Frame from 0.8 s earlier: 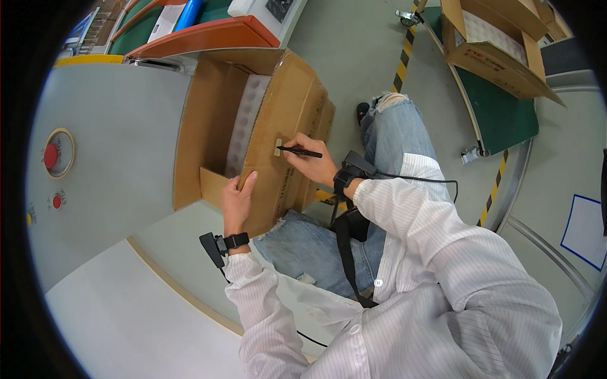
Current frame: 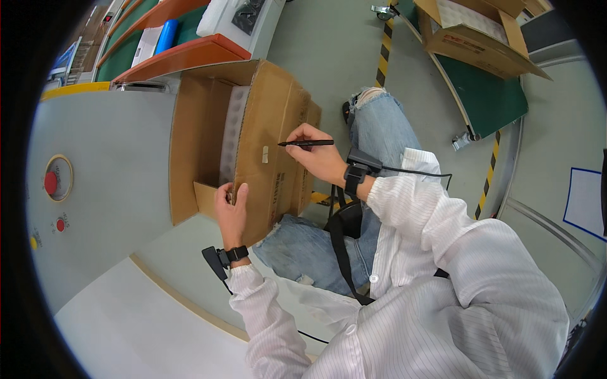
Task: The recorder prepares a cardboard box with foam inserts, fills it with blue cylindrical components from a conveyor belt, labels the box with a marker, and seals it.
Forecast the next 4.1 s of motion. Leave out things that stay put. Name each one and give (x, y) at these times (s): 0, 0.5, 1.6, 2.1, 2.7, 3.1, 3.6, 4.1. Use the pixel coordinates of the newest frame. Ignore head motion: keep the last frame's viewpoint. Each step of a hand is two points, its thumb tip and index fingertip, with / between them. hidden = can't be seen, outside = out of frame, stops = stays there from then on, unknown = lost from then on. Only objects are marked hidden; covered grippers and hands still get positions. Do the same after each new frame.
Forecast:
black marker pen: (307, 143) (297, 227) (312, 201) outside hidden hidden hidden hidden
black marker cap: (230, 198) (243, 230) hidden hidden hidden hidden hidden hidden
left hand: (241, 186)/(234, 185) (225, 223)/(229, 210) (286, 195)/(292, 169) (363, 192)/(355, 184) (347, 203)/(339, 192) (253, 215)/(241, 218) (249, 224)/(236, 228) (263, 222)/(257, 229)
right hand: (290, 146)/(292, 144) (282, 240)/(284, 229) (302, 215)/(295, 207) outside outside (286, 274)/(275, 266) (389, 135)/(387, 133) (425, 107)/(423, 109)

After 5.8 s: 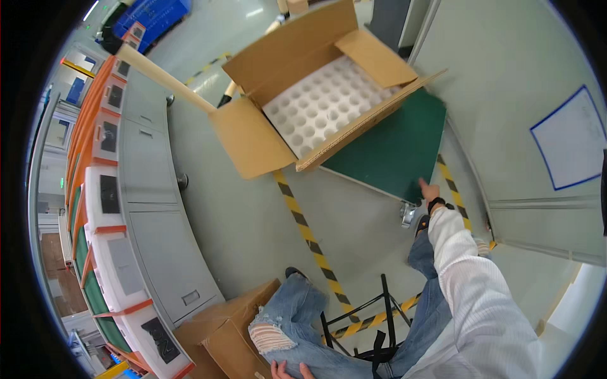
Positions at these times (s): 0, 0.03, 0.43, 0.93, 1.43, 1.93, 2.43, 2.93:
green platform cart: (365, 133) (358, 140) (349, 154) (321, 193) (318, 210) (317, 251) stops
open cardboard box with white foam insert: (322, 99) (314, 106) (307, 113) (289, 140) (288, 159) (282, 174) (296, 188) (291, 183)
left hand: (300, 367)/(278, 365) (299, 366)/(277, 365) (292, 359)/(277, 355) (300, 356)/(285, 351) (289, 358)/(274, 354) (299, 339)/(286, 336) (303, 346)/(285, 339) (297, 331)/(265, 324)
right hand: (410, 183)/(417, 191) (409, 183)/(417, 191) (388, 206)/(390, 209) (356, 252)/(351, 226) (358, 269)/(352, 245) (318, 255)/(302, 228) (371, 235)/(354, 230) (363, 225)/(352, 222)

